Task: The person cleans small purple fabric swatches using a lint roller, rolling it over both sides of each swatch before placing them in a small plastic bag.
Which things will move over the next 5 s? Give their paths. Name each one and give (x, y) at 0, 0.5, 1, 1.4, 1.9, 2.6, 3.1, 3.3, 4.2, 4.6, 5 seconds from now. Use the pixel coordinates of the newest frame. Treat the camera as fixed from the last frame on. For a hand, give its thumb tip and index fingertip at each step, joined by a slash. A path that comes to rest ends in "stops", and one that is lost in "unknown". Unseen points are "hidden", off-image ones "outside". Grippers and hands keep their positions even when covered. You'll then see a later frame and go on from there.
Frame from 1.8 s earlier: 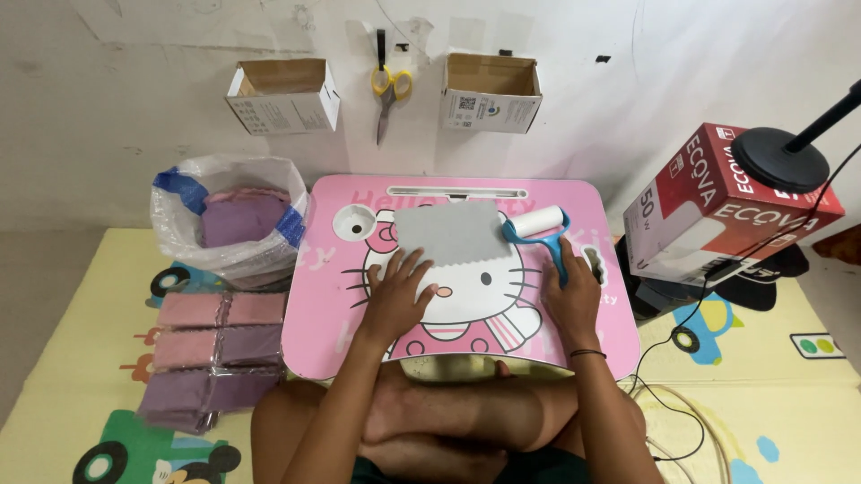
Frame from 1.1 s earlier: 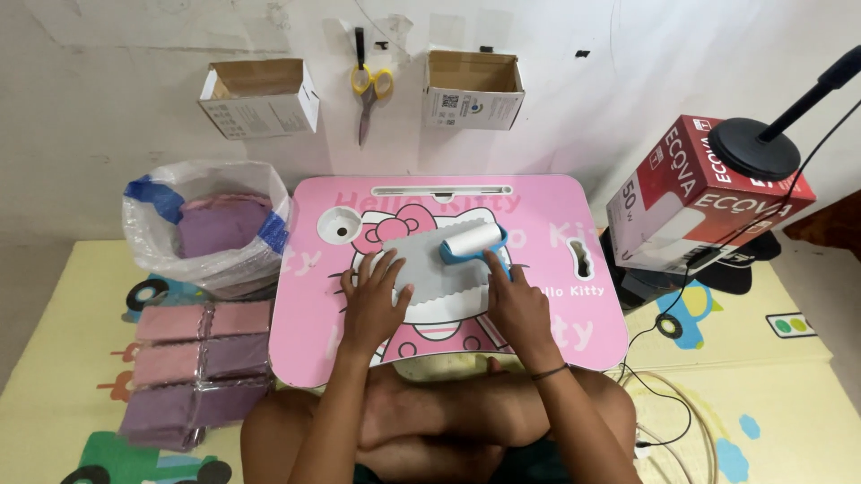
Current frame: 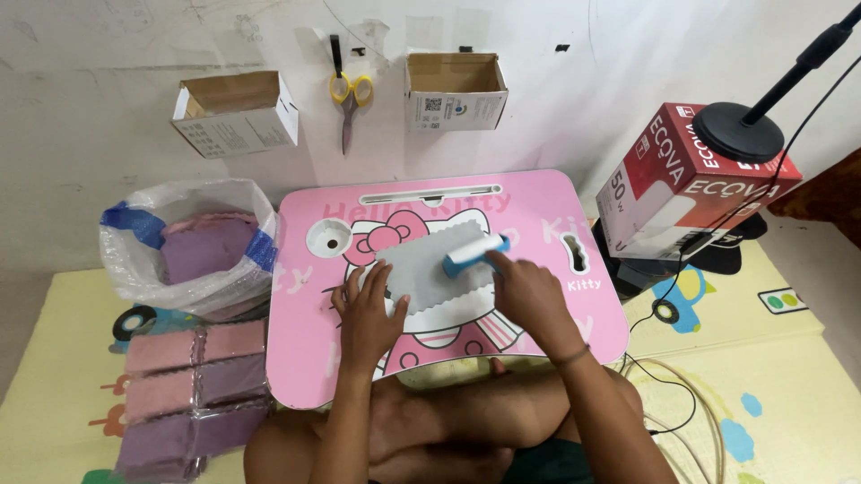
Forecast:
blue-handled lint roller: (479, 255) (479, 257) (460, 276) (444, 273) (461, 286) (406, 276) (426, 301) (419, 289) (424, 233) (524, 232) (396, 254)
left hand: (406, 297)/(391, 269) (403, 297)/(389, 267) (406, 300)/(391, 267) (406, 299)/(389, 266) (404, 300)/(387, 266) (362, 300)/(365, 257) (354, 294)/(360, 264) (353, 296)/(363, 267) (388, 298)/(390, 276) (386, 303)/(388, 273) (379, 300)/(374, 267)
right hand: (499, 276)/(491, 260) (502, 281)/(492, 259) (484, 277)/(474, 267) (474, 264)/(469, 257) (492, 295)/(479, 279) (434, 262)/(429, 256) (455, 328)/(440, 303) (442, 311)/(432, 291) (470, 246)/(442, 227) (566, 233)/(542, 223) (449, 253)/(416, 250)

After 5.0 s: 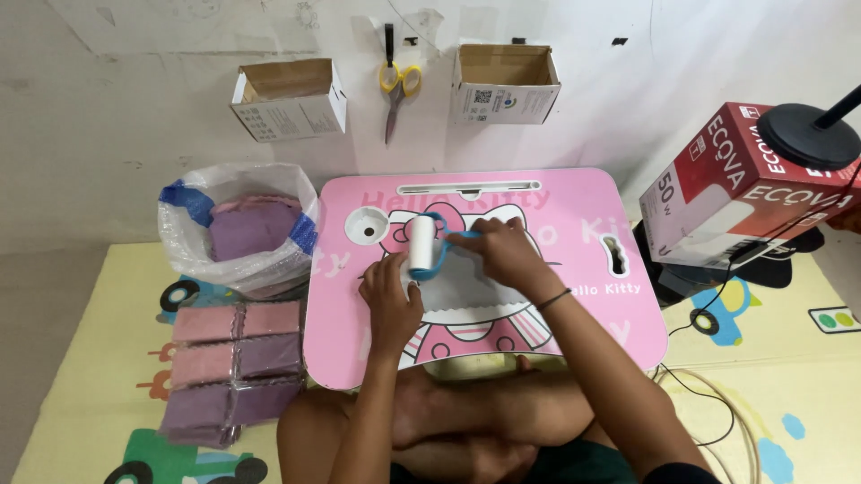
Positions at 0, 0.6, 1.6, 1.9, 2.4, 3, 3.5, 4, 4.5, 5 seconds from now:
blue-handled lint roller: (433, 245) (567, 245) (559, 281) (472, 290) (530, 303) (569, 244) stops
purple and gray fabric swatch: (468, 277) (477, 272) (476, 277) (476, 277) (477, 281) (454, 272) (457, 281) (476, 285) (475, 281) (471, 295)
left hand: (414, 288)/(411, 255) (422, 286)/(427, 266) (421, 287)/(430, 274) (404, 284)/(422, 266) (440, 291)/(421, 268) (409, 274)/(403, 277) (443, 277)/(436, 274) (442, 271)/(431, 261) (441, 284)/(423, 233) (428, 280)/(444, 264)
right hand: (486, 246)/(453, 241) (612, 243)/(584, 237) (621, 284)/(577, 278) (533, 290)/(490, 286) (582, 321)/(557, 315) (565, 283)/(570, 251) (491, 294)/(488, 237) (484, 269)/(481, 266) (502, 285)/(499, 282) (498, 278)/(488, 273)

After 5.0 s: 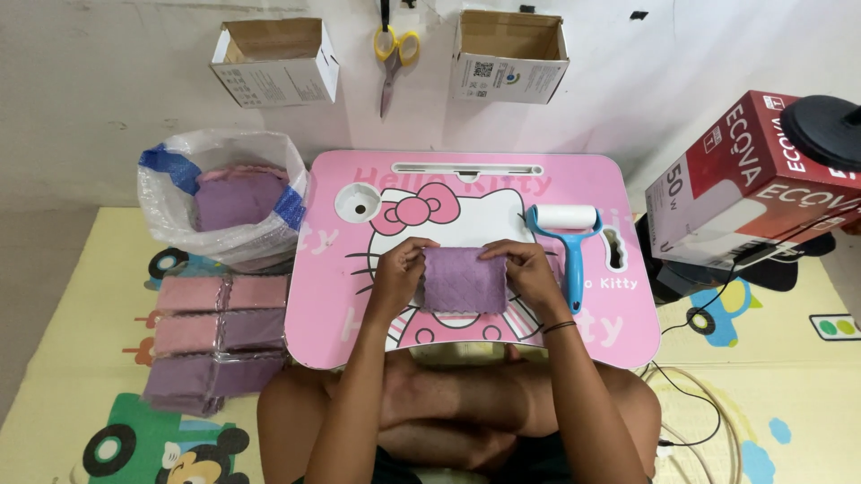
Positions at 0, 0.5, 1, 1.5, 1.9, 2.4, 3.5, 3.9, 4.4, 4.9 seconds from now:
blue-handled lint roller: (569, 235) (569, 235) (569, 235) (564, 223) (451, 260) (482, 262) (438, 261) (519, 266) (459, 281) (445, 282)
left hand: (421, 262)/(439, 246) (419, 260)/(433, 260) (419, 253)/(433, 254) (427, 269)/(430, 244) (425, 276)/(428, 253) (425, 273)/(429, 250) (404, 263)/(416, 241) (425, 276)/(432, 254) (410, 268)/(426, 247) (399, 263)/(420, 246)
right hand: (493, 264)/(483, 258) (503, 272)/(483, 265) (541, 251)/(537, 241) (588, 245)/(585, 229) (493, 258)/(472, 254) (520, 262)/(503, 257) (477, 263)/(463, 261) (557, 272)/(542, 263) (498, 277)/(476, 285) (481, 285)/(465, 284)

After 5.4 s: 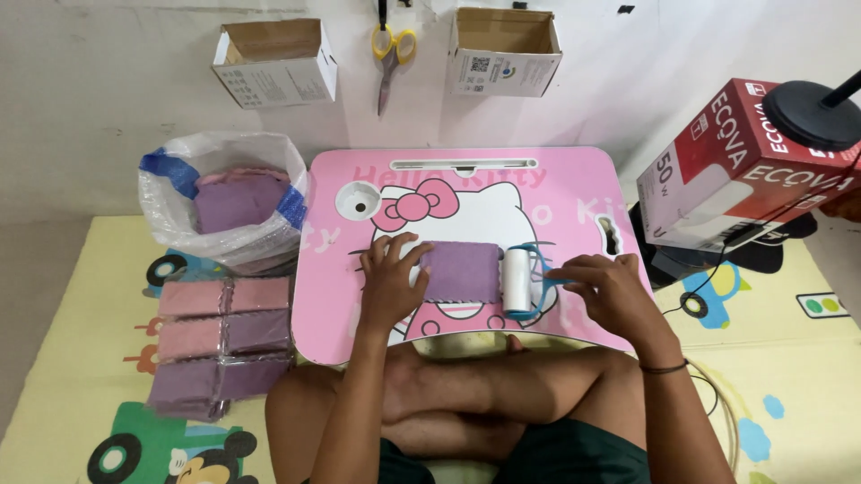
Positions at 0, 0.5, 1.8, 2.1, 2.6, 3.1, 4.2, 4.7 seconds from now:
blue-handled lint roller: (529, 280) (488, 249) (501, 272) (481, 242) (466, 262) (439, 242) (433, 266) (427, 246)
purple and gray fabric swatch: (461, 272) (457, 268) (458, 261) (457, 270) (458, 258) (449, 264) (447, 263) (443, 270)
left hand: (426, 270)/(433, 249) (435, 275)/(427, 247) (434, 275)/(429, 252) (425, 269)/(424, 247) (410, 259)/(417, 245) (402, 255)/(414, 241) (387, 255)/(401, 235) (381, 254)/(394, 233)
right hand: (566, 285)/(549, 279) (496, 273)/(496, 255) (524, 281)/(518, 265) (487, 269)/(483, 256) (481, 282)/(479, 275) (465, 245)/(461, 239) (469, 262)/(455, 257) (451, 253)/(438, 245)

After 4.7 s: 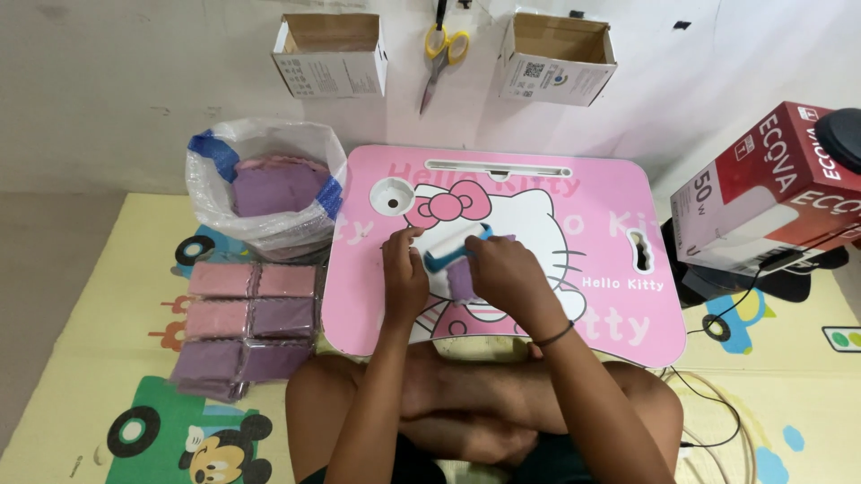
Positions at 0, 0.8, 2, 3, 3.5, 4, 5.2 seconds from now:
blue-handled lint roller: (457, 247) (455, 258) (580, 227) (587, 227) (578, 226) (578, 228) (516, 275)
purple and gray fabric swatch: (471, 273) (492, 273) (471, 269) (486, 241) (492, 246) (495, 278) (486, 275)
left hand: (411, 252)/(426, 232) (415, 254)/(430, 246) (436, 258)/(432, 251) (465, 267)/(482, 259) (461, 264)/(469, 254) (449, 282)/(468, 267) (460, 276)/(463, 246)
right hand: (482, 256)/(468, 247) (484, 253)/(475, 252) (582, 260)/(587, 236) (591, 256)/(590, 235) (584, 261)/(587, 236) (588, 265)/(586, 237) (557, 290)/(531, 278)

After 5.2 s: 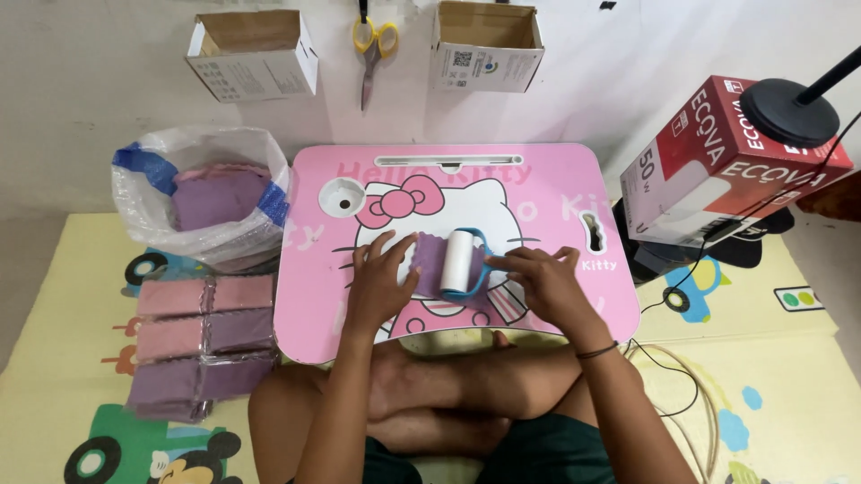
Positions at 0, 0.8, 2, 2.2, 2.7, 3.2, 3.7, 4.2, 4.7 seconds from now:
blue-handled lint roller: (468, 263) (434, 258) (436, 271) (491, 267) (525, 226) stops
purple and gray fabric swatch: (441, 266) (457, 274) (448, 255) (443, 253) (422, 258) (413, 254) (450, 249) (439, 258) (439, 255)
left hand: (415, 270)/(417, 239) (392, 255)/(405, 235) (403, 255)/(415, 235) (425, 272)/(420, 241) (380, 249)/(370, 250) (384, 240)/(372, 232) (399, 223)/(405, 223) (417, 255)/(414, 246) (415, 260)/(411, 250)
right hand: (511, 274)/(485, 265) (477, 269)/(455, 262) (482, 269)/(457, 272) (531, 270)/(509, 266) (556, 260)/(543, 233) (514, 255)/(507, 240) (472, 235)/(465, 223) (458, 270)/(451, 241) (462, 259)/(455, 242)

